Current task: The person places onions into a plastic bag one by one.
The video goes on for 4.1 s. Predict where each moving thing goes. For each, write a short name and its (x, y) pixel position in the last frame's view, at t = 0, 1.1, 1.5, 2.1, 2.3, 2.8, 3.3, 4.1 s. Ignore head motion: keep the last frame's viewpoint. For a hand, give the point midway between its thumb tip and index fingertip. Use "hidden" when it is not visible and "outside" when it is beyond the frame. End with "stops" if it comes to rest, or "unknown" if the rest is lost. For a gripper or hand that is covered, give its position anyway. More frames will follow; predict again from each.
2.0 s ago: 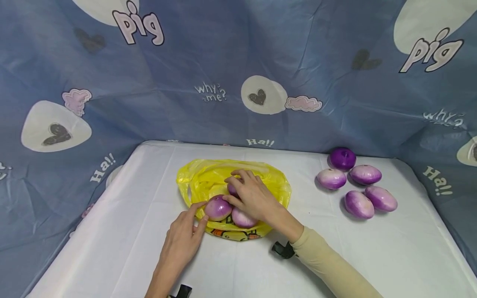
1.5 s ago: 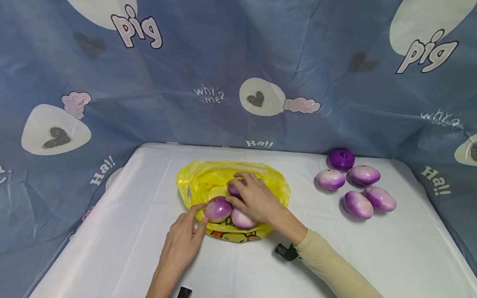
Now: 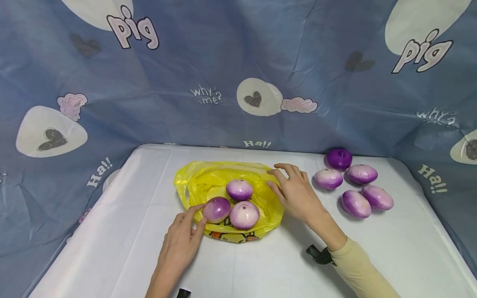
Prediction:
pale purple onion: (328, 179) (328, 179) (328, 179) (327, 177) (327, 178) (327, 177) (327, 177) (316, 176)
right hand: (263, 178) (296, 177) (304, 178) (305, 177) (307, 178) (308, 179) (307, 179) (298, 177)

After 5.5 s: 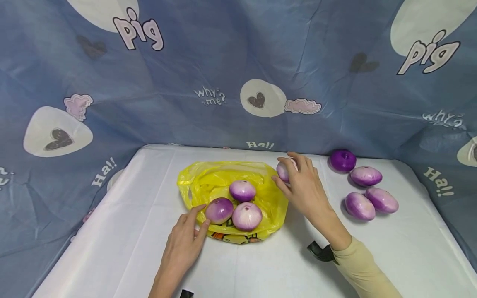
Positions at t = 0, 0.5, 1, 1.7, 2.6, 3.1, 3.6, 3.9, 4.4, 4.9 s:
pale purple onion: (288, 171) (266, 172) (241, 177) (224, 180) (218, 183) (216, 185) (217, 182) stops
right hand: (272, 169) (251, 173) (226, 178) (208, 182) (201, 184) (200, 184) (203, 186) (208, 186) (217, 183) (233, 175)

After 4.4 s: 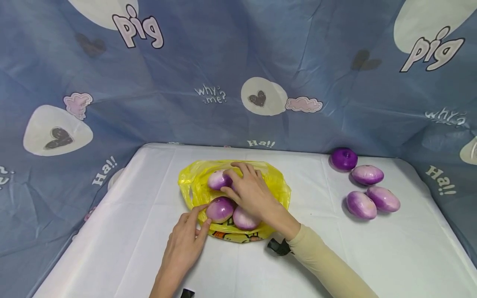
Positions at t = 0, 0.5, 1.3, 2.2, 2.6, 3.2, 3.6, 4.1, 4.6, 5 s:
pale purple onion: (361, 205) (361, 205) (361, 205) (361, 205) (361, 205) (361, 205) (358, 206) (354, 206) (350, 207) (350, 208)
right hand: (218, 181) (234, 174) (267, 161) (294, 160) (305, 166) (318, 175) (322, 181) (315, 176) (325, 185) (322, 188)

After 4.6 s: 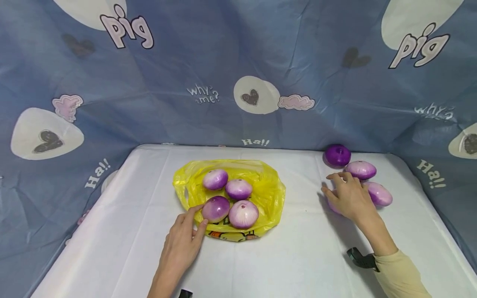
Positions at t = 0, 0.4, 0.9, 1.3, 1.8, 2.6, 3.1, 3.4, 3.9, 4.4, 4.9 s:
pale purple onion: (343, 203) (343, 204) (335, 201) (332, 198) (332, 198) (305, 177) (282, 171) (270, 169) (258, 170) (253, 171) (251, 171)
right hand: (319, 182) (317, 185) (311, 180) (311, 195) (312, 200) (289, 176) (266, 169) (254, 167) (242, 169) (236, 171) (233, 172)

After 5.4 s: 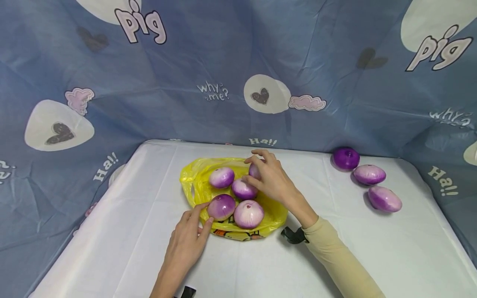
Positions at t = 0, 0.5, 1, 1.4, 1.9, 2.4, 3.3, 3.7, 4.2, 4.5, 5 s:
dark purple onion: (346, 158) (346, 158) (346, 158) (346, 158) (346, 158) (346, 158) (347, 155) (345, 156) (344, 156) (341, 157) (328, 156)
right hand: (240, 171) (240, 172) (248, 171) (259, 164) (282, 156) (299, 156) (322, 153) (329, 155) (332, 154) (329, 156) (318, 154)

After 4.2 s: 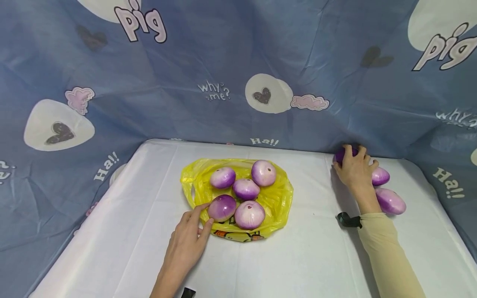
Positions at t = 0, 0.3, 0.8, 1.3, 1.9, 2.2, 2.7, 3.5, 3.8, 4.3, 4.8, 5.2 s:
dark purple onion: (347, 156) (344, 158) (330, 157) (309, 160) (278, 163) (264, 165) (246, 166) (243, 169) (245, 171) stops
right hand: (335, 154) (332, 156) (320, 155) (298, 157) (268, 163) (252, 164) (234, 168) (232, 166) (233, 168) (233, 167) (238, 166) (251, 163)

